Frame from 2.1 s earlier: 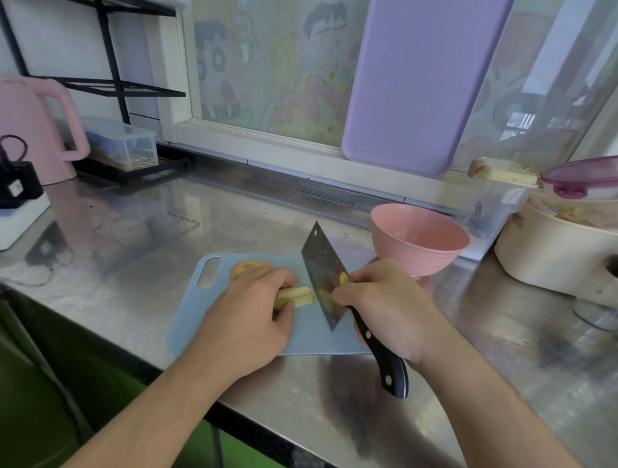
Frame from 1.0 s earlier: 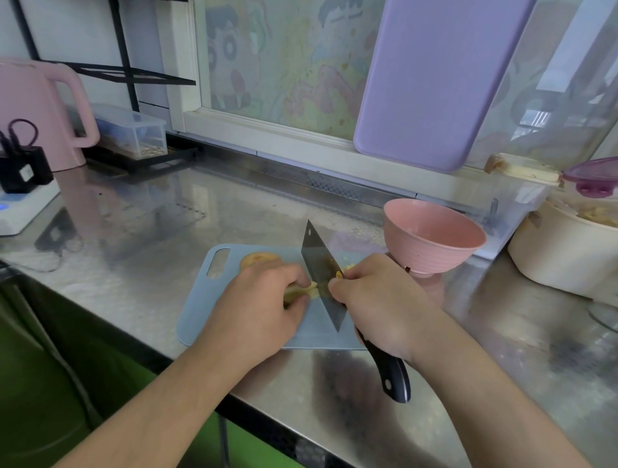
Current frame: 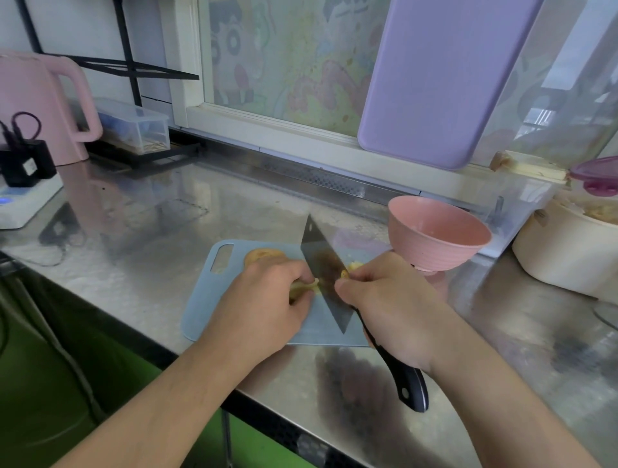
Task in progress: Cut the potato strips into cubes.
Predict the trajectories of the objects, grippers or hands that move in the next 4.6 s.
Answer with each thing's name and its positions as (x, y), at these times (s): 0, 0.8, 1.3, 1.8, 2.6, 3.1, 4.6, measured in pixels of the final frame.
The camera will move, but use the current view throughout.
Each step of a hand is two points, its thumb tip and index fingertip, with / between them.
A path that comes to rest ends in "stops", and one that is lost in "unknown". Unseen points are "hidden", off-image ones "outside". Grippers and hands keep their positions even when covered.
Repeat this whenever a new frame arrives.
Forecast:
left hand: (311, 286)/(313, 281) (307, 292)/(304, 288) (302, 293)/(302, 287) (304, 293)/(299, 290) (301, 295)/(296, 290) (301, 292)/(298, 290) (304, 289)/(304, 287)
right hand: (342, 283)/(374, 310) (339, 277)/(371, 301) (336, 281)/(369, 306) (337, 281)/(371, 308) (333, 280)/(363, 312) (334, 286)/(369, 309) (345, 274)/(380, 299)

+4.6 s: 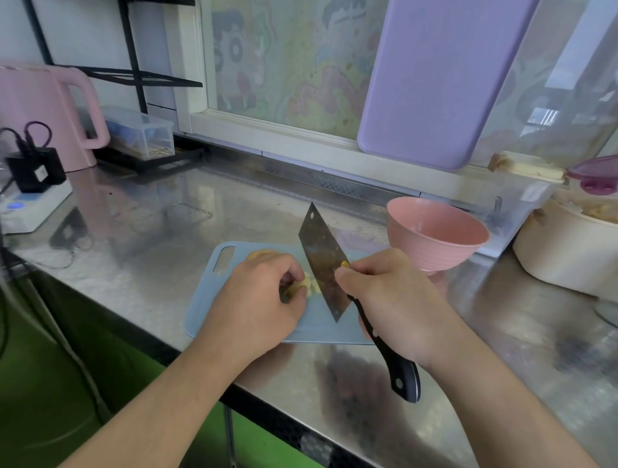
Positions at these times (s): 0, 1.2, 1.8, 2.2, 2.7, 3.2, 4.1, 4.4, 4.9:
cleaver with black handle: (328, 271) (324, 275) (320, 292) (320, 281) (319, 279) (321, 296) (320, 281) (318, 281) (311, 285)
right hand: (342, 273)/(376, 297) (339, 277)/(371, 305) (328, 288)/(349, 316) (334, 282)/(368, 310) (334, 280)/(373, 306) (335, 292)/(362, 316) (337, 283)/(373, 309) (334, 282)/(370, 311) (322, 282)/(333, 307)

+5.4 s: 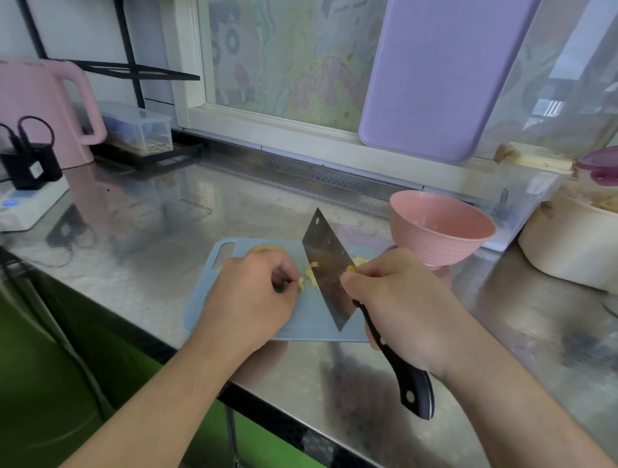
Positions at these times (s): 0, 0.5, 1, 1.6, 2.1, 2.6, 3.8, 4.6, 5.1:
cleaver with black handle: (332, 278) (324, 279) (316, 286) (337, 274) (348, 262) (325, 285) (328, 270) (329, 267) (324, 268)
bunch of potato strips: (302, 282) (302, 281) (299, 277) (313, 278) (316, 279) hidden hidden hidden hidden
potato chunk with skin: (264, 250) (264, 250) (264, 250) (264, 250) (268, 254) (272, 258) (305, 260) (299, 273) (293, 260)
left hand: (292, 282)/(298, 282) (293, 284)/(296, 280) (292, 283)/(294, 281) (302, 281)/(310, 279) (278, 263)/(292, 264) (264, 267)/(265, 233) (314, 259)/(309, 235) (291, 270)/(307, 248) (301, 256)/(288, 252)
right hand: (349, 275)/(382, 305) (342, 279)/(377, 308) (330, 284)/(349, 317) (353, 272)/(378, 306) (364, 265)/(385, 300) (344, 287)/(355, 317) (341, 272)/(357, 307) (347, 268)/(365, 307) (340, 271)/(360, 308)

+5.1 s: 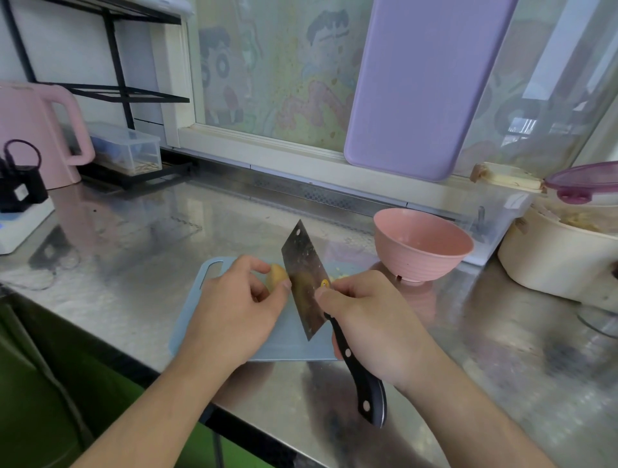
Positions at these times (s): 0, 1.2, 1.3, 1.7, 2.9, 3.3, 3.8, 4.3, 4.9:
cleaver with black handle: (308, 289) (316, 278) (315, 278) (314, 277) (303, 284) (318, 270) (319, 272) (311, 273) (312, 285)
potato chunk with skin: (279, 280) (291, 289) stops
left hand: (286, 276)/(274, 272) (290, 275)/(288, 264) (290, 274)/(287, 265) (290, 275)/(288, 269) (294, 279)/(292, 267) (290, 282)/(290, 264) stops
right hand: (324, 291)/(344, 328) (335, 278)/(354, 320) (337, 279)/(351, 320) (332, 278)/(353, 314) (313, 284)/(322, 318) (337, 270)/(350, 309) (338, 270)/(350, 310) (331, 274)/(346, 314) (329, 281)/(354, 319)

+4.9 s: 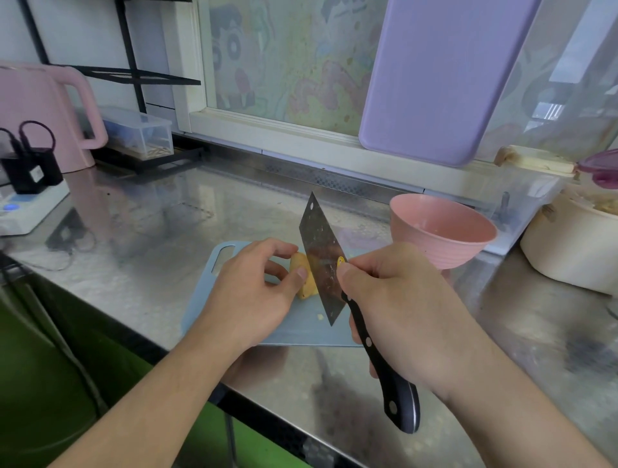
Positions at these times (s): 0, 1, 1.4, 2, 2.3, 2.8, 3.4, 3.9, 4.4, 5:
cleaver with black handle: (326, 268) (328, 258) (321, 254) (315, 256) (313, 262) (313, 273) (305, 281) (320, 264) (350, 251) (347, 256)
potato chunk with skin: (301, 274) (301, 274) (299, 274) (298, 274) (296, 274) (296, 273) (297, 272) (297, 270) (301, 271) (291, 264)
left hand: (302, 264)/(300, 248) (298, 266)/(300, 249) (298, 263)/(300, 249) (301, 264)/(299, 249) (299, 262)/(299, 249) (298, 264)/(297, 252) (298, 267)/(298, 253) (300, 264)/(297, 245) (322, 292)/(308, 241) (307, 286)/(299, 242)
right hand: (345, 265)/(370, 305) (348, 259)/(362, 299) (341, 252)/(356, 298) (334, 262)/(349, 302) (330, 266)/(349, 310) (329, 274)/(347, 314) (317, 277)/(319, 301) (340, 262)/(352, 306) (368, 253)/(376, 289) (365, 255)/(375, 291)

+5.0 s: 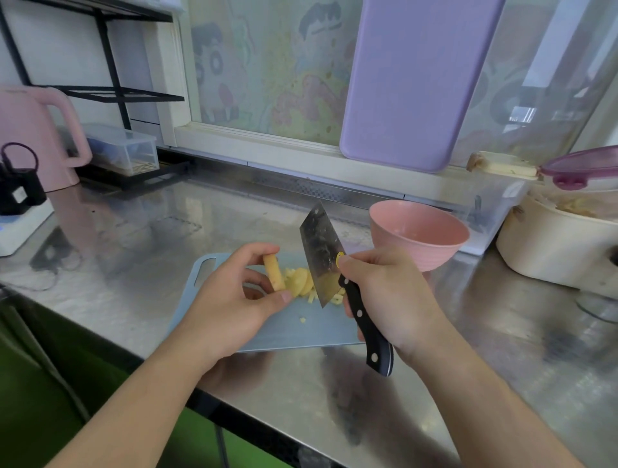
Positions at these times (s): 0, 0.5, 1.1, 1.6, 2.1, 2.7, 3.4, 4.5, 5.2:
cleaver with black handle: (326, 263) (329, 259) (339, 252) (339, 252) (339, 253) (333, 261) stops
potato chunk with skin: (274, 273) (254, 270) hidden hidden hidden hidden hidden (229, 280) hidden
stack of potato slices: (300, 282) (300, 282) (299, 282) (301, 282) (298, 283) (288, 276) (297, 278) (304, 278) (275, 266)
left hand: (290, 294)/(281, 251) (277, 292)/(261, 248) (316, 294)/(301, 275) (283, 272)/(291, 277) (283, 270)/(300, 266) (291, 281)/(303, 260) (301, 272)/(307, 264) (313, 280)/(300, 268) (276, 256)/(283, 252)
right hand: (344, 261)/(354, 296) (348, 260)/(355, 294) (354, 254)/(358, 289) (355, 253)/(360, 287) (356, 255)/(359, 289) (353, 261)/(357, 291) stops

